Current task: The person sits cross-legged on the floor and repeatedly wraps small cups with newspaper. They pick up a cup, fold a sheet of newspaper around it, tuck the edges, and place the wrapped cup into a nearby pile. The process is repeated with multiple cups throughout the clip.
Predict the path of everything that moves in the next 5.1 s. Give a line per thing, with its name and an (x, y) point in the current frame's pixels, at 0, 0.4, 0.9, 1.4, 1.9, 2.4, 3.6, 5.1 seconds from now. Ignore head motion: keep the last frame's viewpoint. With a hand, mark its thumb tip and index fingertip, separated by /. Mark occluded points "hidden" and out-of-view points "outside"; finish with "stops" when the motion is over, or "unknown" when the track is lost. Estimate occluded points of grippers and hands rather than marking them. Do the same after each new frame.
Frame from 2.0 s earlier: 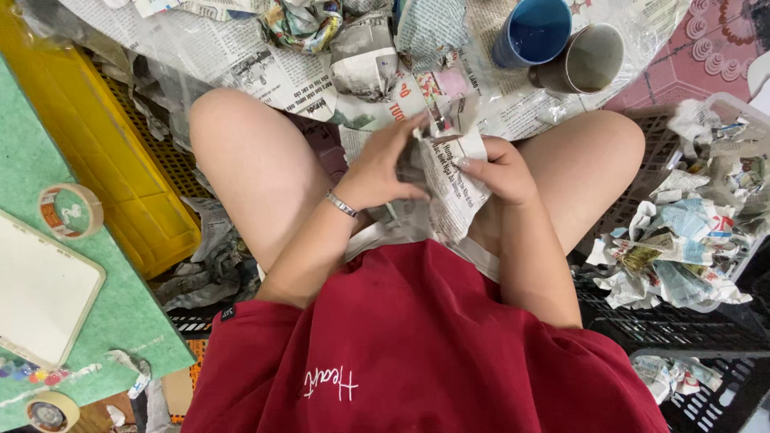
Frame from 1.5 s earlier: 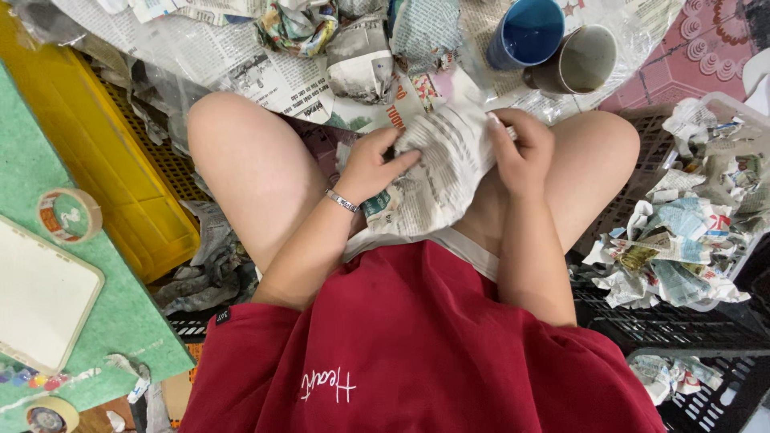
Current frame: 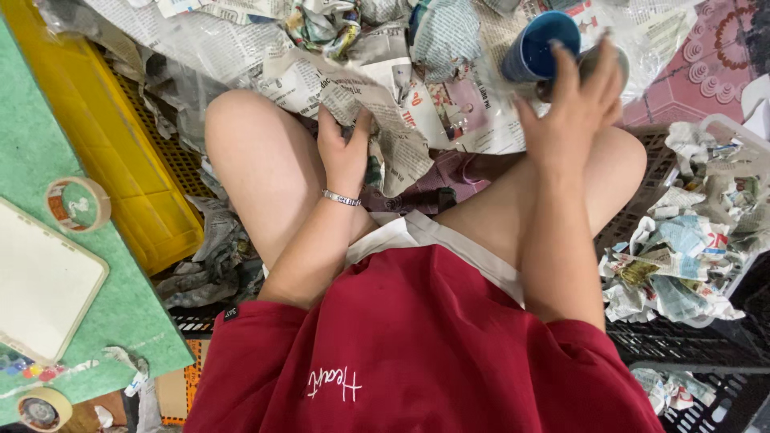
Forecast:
blue plastic cup: (541, 46) (541, 46) (533, 49) (628, 3) (660, 6) (660, 35) hidden hidden
brown cup: (594, 72) (594, 72) (594, 72) (594, 72) (594, 72) (616, 86) (538, 121) (546, 132)
newspaper sheet with red and teal print: (361, 111) (414, 160) (408, 181) (410, 183) (412, 184) (494, 117) (539, 68) (528, 92)
left hand: (365, 111)/(343, 92) (405, 141)/(395, 142) (404, 146)/(403, 144) (403, 146)/(398, 144) (408, 155)/(396, 159) (493, 95)/(474, 93) (524, 58)/(504, 23) (475, 139)/(521, 102)
right hand: (522, 104)/(563, 51) (547, 109)/(609, 46) (515, 89)/(523, 80) (637, 35)/(661, 17) (643, 49)/(662, 25) (565, 114)/(595, 109) (523, 144)/(518, 145) (521, 161)/(540, 144)

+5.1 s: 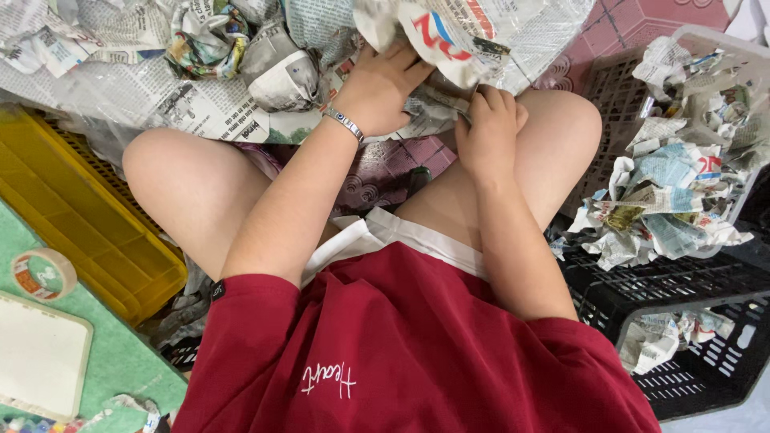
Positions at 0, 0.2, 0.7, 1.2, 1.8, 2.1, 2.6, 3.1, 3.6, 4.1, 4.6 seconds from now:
newspaper sheet with red and teal print: (439, 46) (447, 48) (445, 47) (449, 44) (456, 50) (456, 52) (453, 62) (456, 66) (464, 68) (476, 62) (461, 71)
left hand: (401, 111)/(433, 59) (416, 118)/(432, 60) (434, 104)/(432, 47) (397, 129)/(400, 83) (426, 98)/(424, 75) (434, 90)/(423, 68) (432, 95)/(417, 73) (442, 86)/(419, 69) (449, 121)/(454, 55) (454, 107)/(453, 41) (454, 112)/(448, 51)
right hand: (456, 122)/(469, 99) (450, 115)/(466, 109) (456, 124)/(465, 95) (464, 97)/(466, 100) (468, 101)/(466, 95) (454, 117)/(460, 93) (443, 130)/(453, 108) (456, 90)/(460, 87) (474, 53)/(466, 55) (498, 37)/(538, 6) (454, 115)/(455, 46)

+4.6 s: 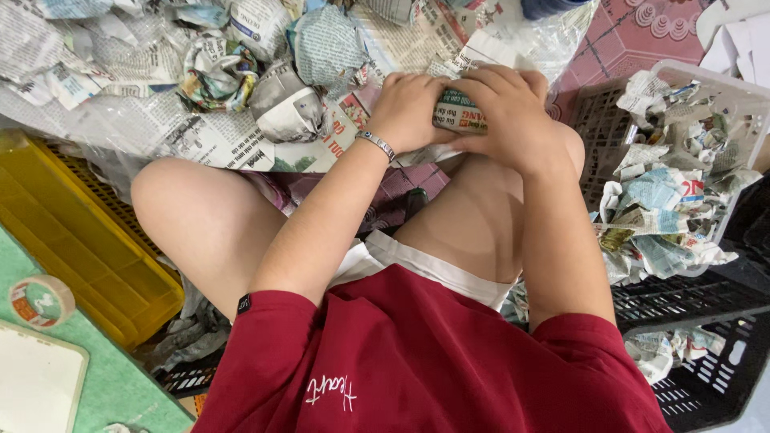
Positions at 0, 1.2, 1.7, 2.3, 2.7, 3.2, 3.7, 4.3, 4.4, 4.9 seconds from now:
brown cup: hidden hidden hidden (361, 152) (340, 155) hidden hidden hidden hidden hidden
newspaper sheet with red and teal print: (461, 103) (472, 91) (473, 90) (354, 164) (329, 163) (362, 157) (355, 166) (363, 187) (364, 180) (366, 176)
left hand: (453, 140)/(448, 83) (448, 116)/(465, 60) (440, 107)/(462, 56) (363, 212)/(339, 168) (355, 205)/(331, 162) (376, 204)/(336, 155) (374, 207)/(340, 160) (375, 234)/(362, 180) (377, 225)/(363, 172) (373, 210)/(334, 157)
right hand: (454, 145)/(456, 81) (476, 137)/(485, 65) (464, 122)/(486, 62) (416, 145)/(404, 150) (336, 235)/(368, 152) (383, 163)/(387, 138) (369, 179)/(372, 176) (368, 207)/(371, 201) (369, 197)/(373, 190) (352, 213)/(372, 202)

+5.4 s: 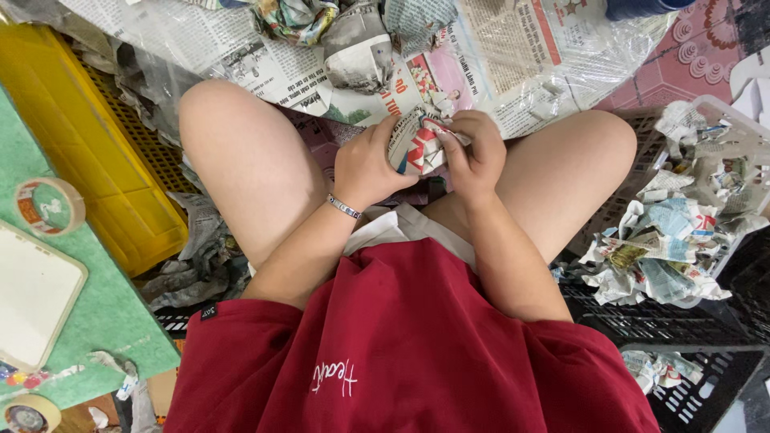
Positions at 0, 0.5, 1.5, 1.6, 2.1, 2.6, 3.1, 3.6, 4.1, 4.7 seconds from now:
newspaper sheet with red and teal print: (422, 144) (419, 129) (421, 152) (421, 154) (423, 153) (420, 157) (416, 159) (412, 155) (419, 146) (411, 153)
left hand: (416, 171)/(396, 113) (404, 158)/(380, 105) (420, 189)/(413, 133) (424, 188)/(415, 130) (432, 190)/(422, 137) (429, 192)/(421, 140) (423, 195)/(422, 144) (418, 165)/(420, 137) (425, 173)/(421, 131) (420, 181)/(418, 139)
right hand: (441, 134)/(452, 124) (349, 274)/(337, 266) (414, 178)/(421, 172) (416, 174)/(429, 160) (436, 159)/(446, 151) (437, 156)/(439, 146) (423, 172)/(426, 157) (421, 183)/(441, 142) (455, 123)/(449, 127) (434, 154)/(443, 165)

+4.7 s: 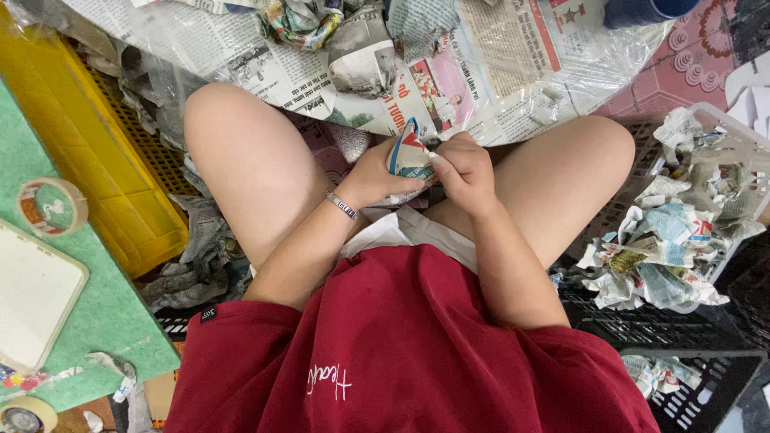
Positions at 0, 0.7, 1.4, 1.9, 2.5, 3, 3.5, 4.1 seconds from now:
newspaper sheet with red and teal print: (411, 156) (418, 163) (417, 175) (434, 172) (435, 183) (427, 171) (436, 165) (422, 171)
left hand: (420, 185)/(418, 143) (427, 190)/(430, 160) (423, 187)/(427, 161) (430, 221)/(442, 158) (440, 183)/(456, 167) (418, 146)/(434, 143) (440, 168)/(431, 128) (404, 152)/(401, 147)
right hand: (434, 158)/(443, 170) (429, 150)/(443, 147) (438, 151)/(425, 136) (466, 134)/(447, 129) (445, 148)/(426, 149) (442, 144)/(420, 145) (464, 139)/(448, 132) (467, 135)/(421, 139)

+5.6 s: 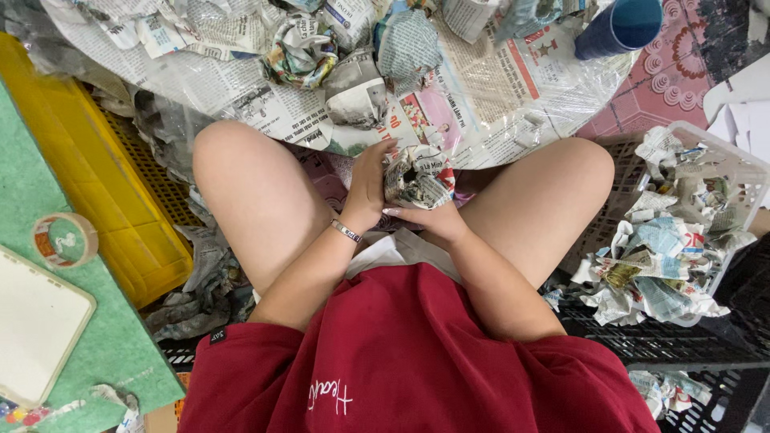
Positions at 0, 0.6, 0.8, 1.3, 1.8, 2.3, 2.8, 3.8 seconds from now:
newspaper sheet with red and teal print: (419, 177) (429, 160) (476, 82) (474, 42) (477, 50) (457, 42) stops
left hand: (385, 168)/(392, 141) (373, 159)/(387, 135) (364, 148)/(380, 131) (375, 154)/(388, 146) (372, 160)/(382, 155) outside outside outside
right hand: (391, 215)/(397, 166) (404, 193)/(413, 151) (439, 112)/(458, 91) (440, 73)/(458, 52) (458, 101)/(517, 39) (504, 55)/(576, 11) outside outside

